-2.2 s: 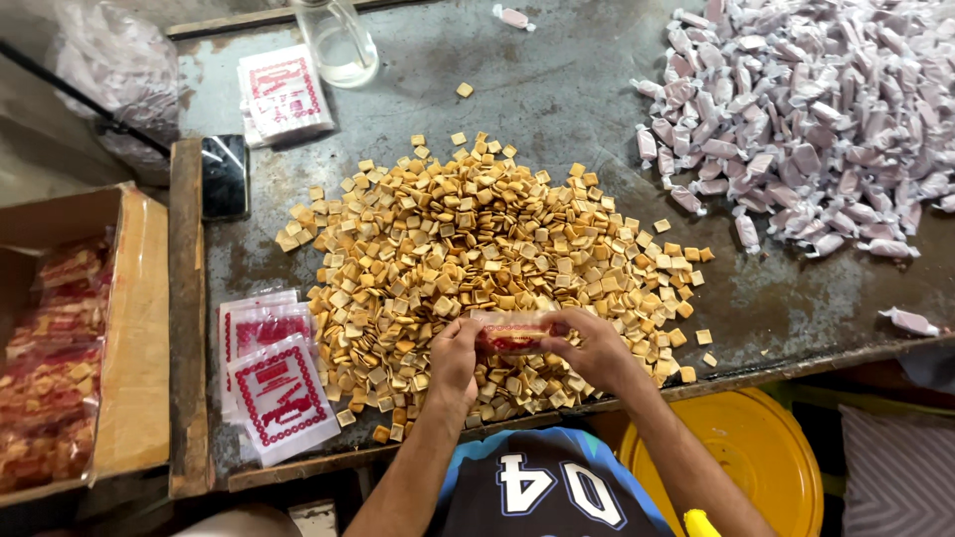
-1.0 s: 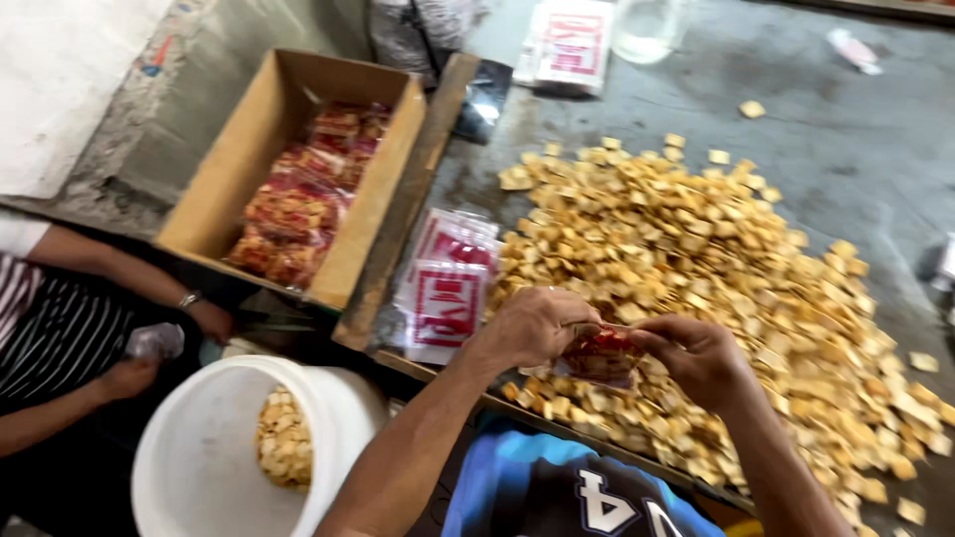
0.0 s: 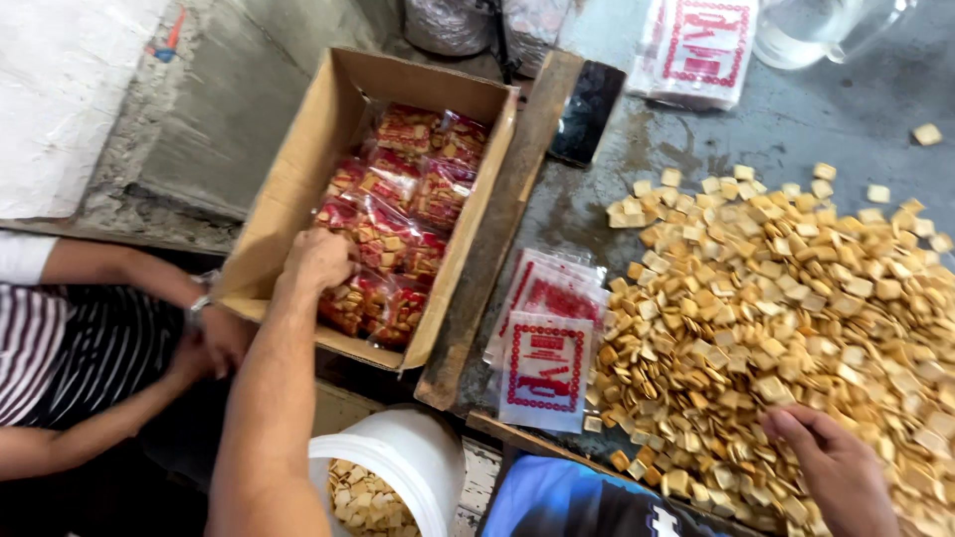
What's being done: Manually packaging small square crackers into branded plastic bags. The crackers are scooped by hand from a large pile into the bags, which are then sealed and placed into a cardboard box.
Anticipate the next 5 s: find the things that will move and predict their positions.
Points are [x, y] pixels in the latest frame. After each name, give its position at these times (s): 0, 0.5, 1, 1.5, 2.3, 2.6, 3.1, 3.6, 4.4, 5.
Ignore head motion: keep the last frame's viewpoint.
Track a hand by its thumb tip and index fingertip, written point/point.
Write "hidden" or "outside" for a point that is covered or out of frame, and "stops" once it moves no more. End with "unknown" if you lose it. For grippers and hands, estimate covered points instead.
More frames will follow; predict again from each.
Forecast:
clear red-printed plastic bag: [557, 292] [557, 292] [537, 321] [733, 418] [842, 511] [867, 505] [910, 513] [923, 525] outside outside
empty clear red-printed plastic bag: hidden hidden hidden [641, 283] [641, 283] [570, 232] [542, 213] stops
left hand: [351, 269]/[350, 266] [551, 337]/[551, 302] [515, 289]/[515, 283] [690, 388]/[698, 382] [834, 487]/[831, 500] [671, 332]/[677, 323] [648, 299]/[653, 294] [650, 307]/[649, 304] [668, 279]/[669, 282] [708, 286]/[704, 289]
right hand: [778, 416]/[765, 411] [752, 428]/[735, 428] [774, 467]/[754, 460] [764, 472]/[753, 421] [861, 517]/[839, 520] outside [872, 521]/[868, 514] [868, 514]/[870, 504] outside/[928, 524] outside

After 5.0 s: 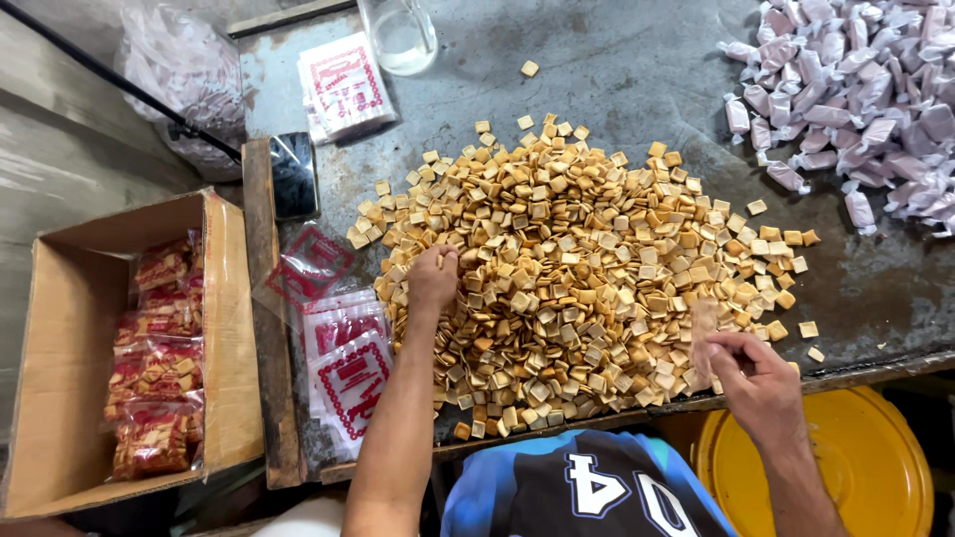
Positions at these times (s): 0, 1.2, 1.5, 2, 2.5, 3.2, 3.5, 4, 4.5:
clear red-printed plastic bag: [706, 337] [739, 335] [761, 342] [745, 348] [702, 322] [676, 332] [666, 333] [631, 333] [690, 347]
left hand: [453, 253]/[458, 256] [483, 243]/[483, 243] [466, 256]/[462, 253] [466, 255]/[460, 249] [530, 268]/[523, 255] [517, 266]/[517, 252] [532, 268]/[530, 253] [610, 328]/[611, 303] [642, 368]/[635, 349]
right hand: [713, 350]/[705, 343] [788, 336]/[779, 326] [804, 350]/[795, 339] [800, 354]/[791, 344] [679, 355]/[675, 343] [651, 356]/[646, 346] [645, 359]/[641, 350] [607, 353]/[610, 349] [620, 355]/[620, 352]

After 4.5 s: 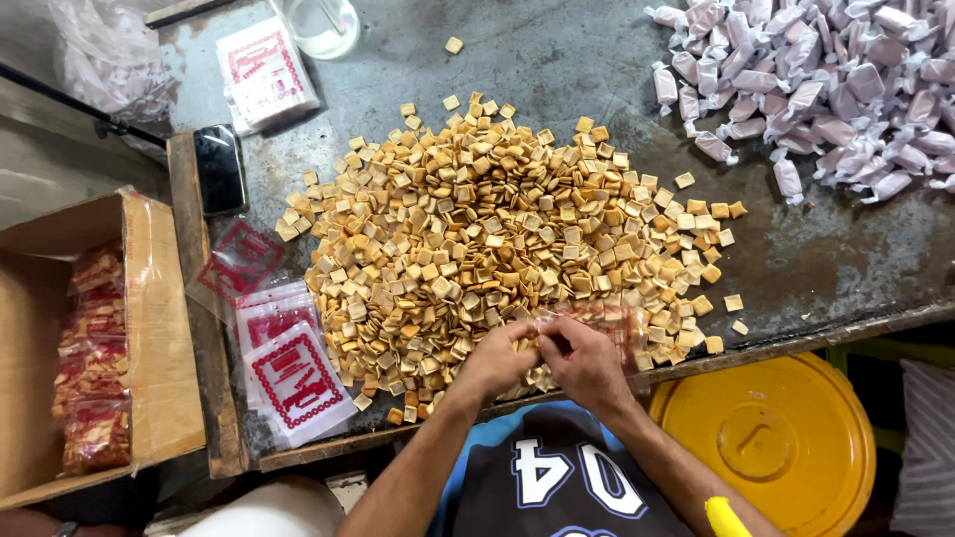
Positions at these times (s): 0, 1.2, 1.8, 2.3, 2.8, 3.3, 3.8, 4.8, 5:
clear red-printed plastic bag: [600, 328] [571, 344] [571, 342] [601, 330] [622, 330] [612, 331] [614, 328] [607, 328] [606, 327]
left hand: [551, 352]/[550, 332] [427, 274]/[422, 271] [431, 257]/[424, 251] [472, 300]/[475, 291] [432, 230]/[432, 228] [455, 221]/[454, 226] [433, 220]/[439, 223] [474, 233]/[468, 223] [440, 214]/[438, 208]
right hand: [533, 339]/[534, 336] [591, 341]/[588, 336] [605, 334]/[602, 329] [641, 324]/[636, 316] [655, 325]/[653, 318] [647, 338]/[642, 339] [650, 329]/[646, 331] [640, 320]/[635, 314] [639, 319]/[634, 313]

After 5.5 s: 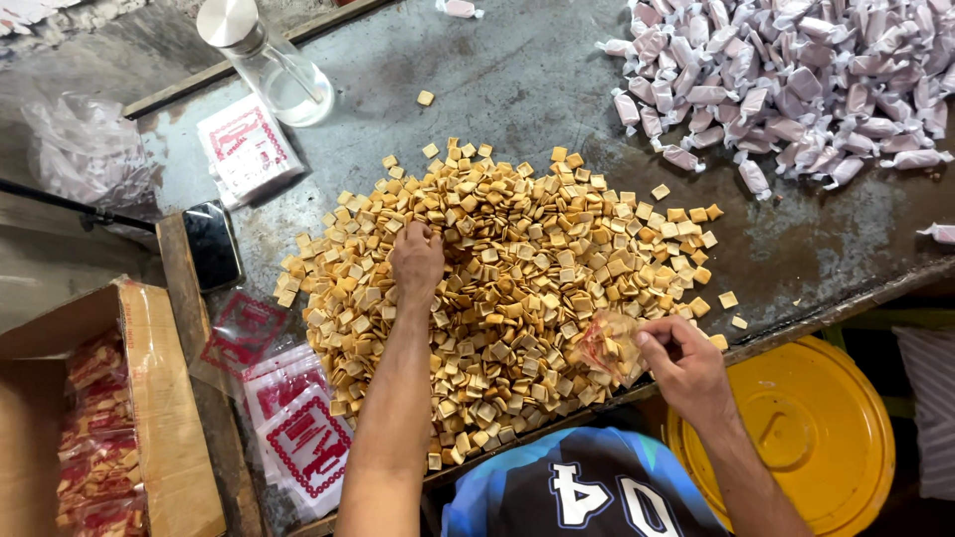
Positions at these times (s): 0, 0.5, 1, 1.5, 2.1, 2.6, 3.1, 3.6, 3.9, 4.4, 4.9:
clear red-printed plastic bag: [610, 345] [607, 356] [599, 334] [624, 326] [606, 337] [623, 339] [621, 328] [605, 331] [601, 339] [615, 336] [627, 328]
left hand: [438, 239]/[432, 240] [609, 347]/[605, 339] [489, 296]/[491, 292] [443, 298]/[439, 287] [506, 359]/[527, 342] [518, 373]/[528, 364] [520, 426]/[531, 413] [510, 374]/[497, 370] [447, 345]/[453, 342] [480, 360]/[478, 352] [478, 355]/[476, 347]
right hand: [643, 336]/[639, 331] [603, 332]/[602, 330] [615, 336]/[611, 333] [652, 324]/[646, 320] [637, 336]/[635, 331] [652, 332]/[648, 328] [646, 318]/[641, 313] [632, 327]/[627, 321] [631, 332]/[627, 327] [647, 327]/[642, 321] [656, 316]/[652, 309]

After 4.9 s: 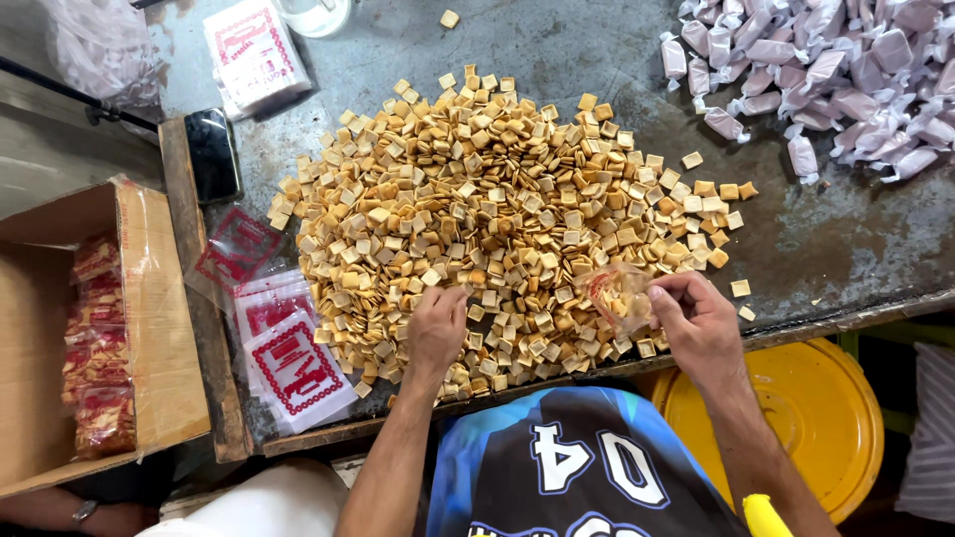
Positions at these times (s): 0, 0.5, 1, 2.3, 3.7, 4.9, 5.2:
clear red-printed plastic bag: [621, 297] [614, 295] [606, 304] [650, 299] [622, 312] [629, 300] [626, 299]
left hand: [467, 303]/[467, 295] [456, 282]/[458, 278] [486, 281]/[479, 273] [558, 331]/[557, 324] [487, 334]/[491, 326] [459, 367]/[468, 356] [445, 384]/[454, 373]
right hand: [655, 289]/[651, 281] [649, 291]/[646, 285] [639, 303]/[636, 295] [683, 290]/[679, 283] [659, 309]/[654, 303] [663, 291]/[657, 285] [656, 291]/[650, 286]

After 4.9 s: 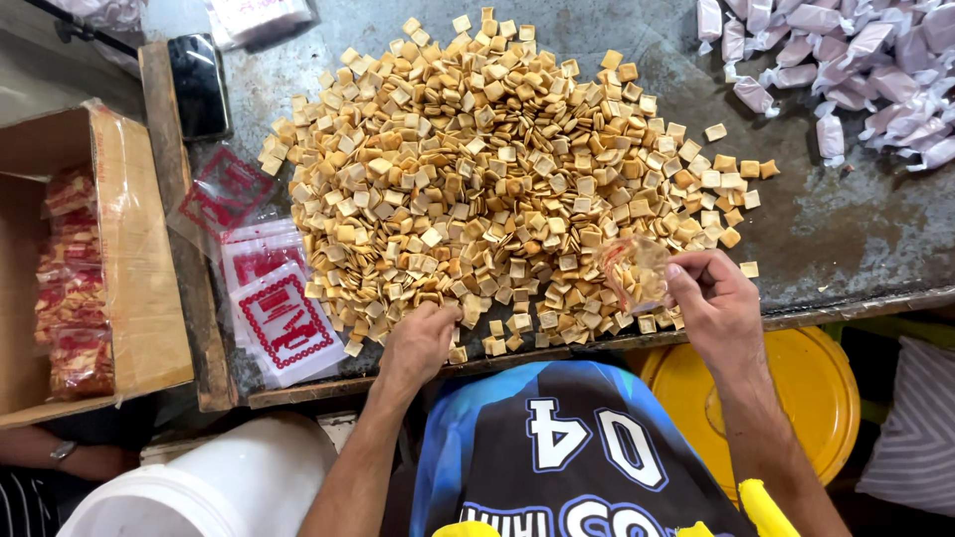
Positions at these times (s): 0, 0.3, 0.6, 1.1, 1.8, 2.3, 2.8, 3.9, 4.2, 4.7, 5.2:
clear red-printed plastic bag: [637, 273] [634, 272] [619, 273] [593, 279] [603, 277] [617, 286] [588, 280] [458, 295] [468, 297] [602, 273] [643, 272]
left hand: [453, 331]/[462, 321] [436, 347]/[446, 337] [433, 364]/[446, 358] [460, 312]/[458, 312] [467, 302]/[470, 291] [567, 326]/[578, 325] [556, 302]/[572, 290] [413, 315]/[424, 271] [417, 307]/[421, 273] [438, 318]/[421, 286] [430, 271]/[419, 242]
right hand: [674, 266]/[668, 260] [667, 265]/[661, 260] [650, 268]/[647, 271] [622, 276]/[619, 277] [637, 277]/[634, 266] [575, 313]/[575, 307] [580, 306]/[577, 301] [482, 319]/[481, 284] [491, 296]/[497, 288] [619, 275]/[583, 267] [662, 293]/[635, 268]

